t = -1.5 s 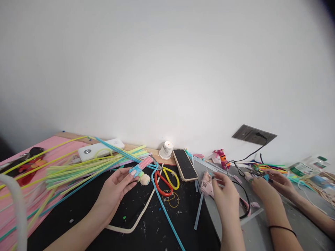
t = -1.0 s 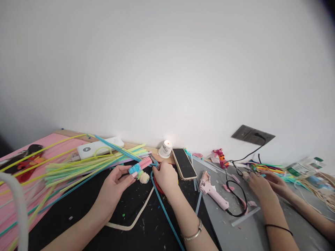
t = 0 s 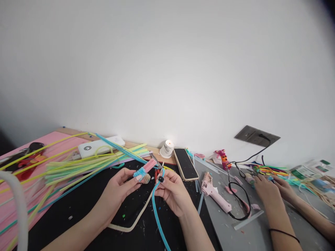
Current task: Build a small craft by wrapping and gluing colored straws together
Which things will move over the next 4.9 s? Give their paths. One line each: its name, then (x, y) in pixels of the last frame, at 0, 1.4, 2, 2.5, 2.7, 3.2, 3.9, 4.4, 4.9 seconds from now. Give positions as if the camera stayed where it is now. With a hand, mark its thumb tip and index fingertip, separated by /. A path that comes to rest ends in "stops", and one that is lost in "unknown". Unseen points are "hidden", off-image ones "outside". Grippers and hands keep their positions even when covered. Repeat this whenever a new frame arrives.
pink and blue pipe-cleaner craft: (145, 170) (148, 174) (150, 177) (150, 178) (150, 178) (151, 179) (151, 181) (149, 182) (148, 180)
long blue pipe cleaner: (157, 216) (170, 222) (171, 222) (170, 221) (169, 221) (168, 221) (170, 221) (169, 222) (177, 219)
left hand: (142, 176)/(139, 175) (145, 182)/(140, 180) (146, 184)/(141, 182) (147, 181)/(143, 182) (147, 181)/(143, 182) (145, 181)/(148, 174) (148, 182)/(150, 179) (146, 180)/(147, 180) (143, 180)/(147, 178)
right hand: (160, 177)/(159, 176) (154, 179)/(156, 186) (153, 180)/(155, 190) (154, 177)/(158, 187) (154, 178)/(159, 187) (154, 175)/(158, 187) (153, 178)/(160, 184) (150, 179)/(157, 186) (157, 177)/(160, 184)

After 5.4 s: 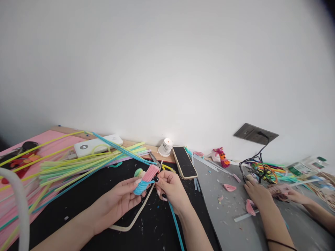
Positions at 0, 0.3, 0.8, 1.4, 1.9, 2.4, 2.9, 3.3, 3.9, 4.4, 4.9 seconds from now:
pink and blue pipe-cleaner craft: (146, 180) (146, 180) (147, 185) (153, 214) (154, 208) (146, 191) (144, 179) (144, 178) (145, 184) (150, 198) (150, 200)
long blue pipe cleaner: (175, 219) (176, 220) (175, 220) (178, 222) (182, 221) (149, 188) (188, 214) (145, 181) (179, 161) (167, 164) (163, 167)
left hand: (141, 181)/(144, 180) (143, 180)/(146, 180) (143, 186)/(149, 181) (151, 211)/(153, 206) (150, 215)/(152, 204) (146, 194)/(148, 189) (143, 184)/(143, 178) (144, 182)/(142, 176) (146, 188)/(149, 180) (147, 202)/(153, 198) (147, 204)/(152, 201)
right hand: (155, 176)/(159, 183) (155, 175)/(158, 183) (152, 181)/(154, 180) (150, 197)/(152, 190) (154, 190)/(156, 186) (153, 186)/(150, 188) (148, 189)/(147, 193) (147, 189)/(147, 189) (155, 178)/(155, 182) (163, 169)/(164, 176) (161, 169)/(161, 179)

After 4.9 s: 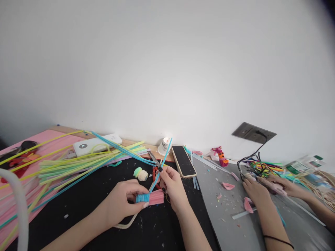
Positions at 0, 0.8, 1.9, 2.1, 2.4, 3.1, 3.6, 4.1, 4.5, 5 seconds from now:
pink and blue pipe-cleaner craft: (150, 198) (145, 185) (144, 183) (145, 184) (145, 183) (145, 181) stops
long blue pipe cleaner: (162, 166) (163, 156) (174, 154) (175, 147) (171, 151) (153, 150) (151, 147) stops
left hand: (146, 202)/(151, 199) (141, 187)/(147, 182) (140, 185)/(145, 181) (139, 185)/(145, 182) (141, 185)/(145, 181) (144, 185)/(146, 178) (145, 184)/(145, 177) stops
right hand: (160, 168)/(161, 177) (151, 183)/(154, 177) (153, 180)/(155, 173) (154, 178)/(157, 179) (153, 180)/(155, 171) (156, 173)/(153, 168) (148, 190)/(150, 170) (148, 188)/(150, 169) stops

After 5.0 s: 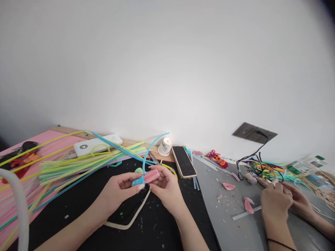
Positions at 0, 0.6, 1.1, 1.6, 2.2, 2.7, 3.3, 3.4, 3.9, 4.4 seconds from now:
pink and blue pipe-cleaner craft: (146, 179) (145, 179) (145, 180) (141, 172) stops
long blue pipe cleaner: (149, 147) (149, 148) (151, 149) (146, 143) stops
left hand: (144, 184)/(146, 175) (144, 184)/(145, 176) (144, 184)/(145, 177) (141, 179)/(139, 171) stops
right hand: (145, 188)/(150, 169) (147, 187)/(149, 169) (147, 189)/(149, 168) (164, 166)/(160, 173) (158, 171)/(159, 173) (157, 175)/(158, 175) (157, 179)/(158, 175) (156, 179)/(156, 177) (160, 187)/(157, 189) (162, 190)/(159, 192)

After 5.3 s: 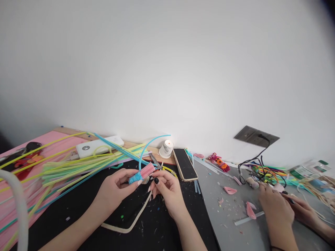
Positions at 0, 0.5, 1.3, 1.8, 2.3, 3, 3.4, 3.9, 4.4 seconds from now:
pink and blue pipe-cleaner craft: (141, 174) (142, 174) (143, 176) (143, 176) (143, 177) (147, 174) (152, 170) (149, 174) (148, 173)
long blue pipe cleaner: (148, 144) (148, 144) (149, 144) (149, 144) (149, 144) (153, 142) (157, 141) (155, 140) (155, 140)
left hand: (142, 181)/(141, 174) (142, 181)/(140, 174) (142, 182)/(141, 175) (141, 183)/(141, 175) (142, 183)/(142, 175) (145, 180)/(145, 173) (150, 176)/(150, 170) (148, 179)/(148, 173) (148, 178)/(148, 172)
right hand: (156, 178)/(153, 175) (162, 188)/(158, 192) (163, 176)/(158, 179) (159, 189)/(154, 191) (156, 190)/(150, 190) (160, 184)/(154, 184) (161, 183)/(157, 182) (161, 185)/(156, 184) (158, 183)/(156, 185)

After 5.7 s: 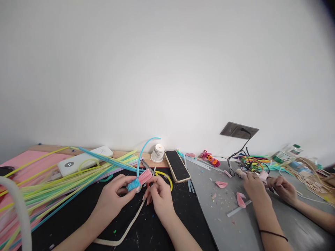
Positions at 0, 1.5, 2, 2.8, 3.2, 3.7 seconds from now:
pink and blue pipe-cleaner craft: (139, 181) (142, 187) (144, 191) (138, 182) stops
long blue pipe cleaner: (143, 147) (152, 158) (156, 160) (144, 151) stops
left hand: (136, 186)/(138, 180) (138, 192)/(141, 185) (140, 195)/(144, 190) (136, 187)/(138, 182) stops
right hand: (151, 187)/(148, 184) (148, 187)/(147, 182) (150, 185)/(148, 189) (167, 173)/(165, 185) (162, 174)/(163, 183) (157, 177)/(156, 182)

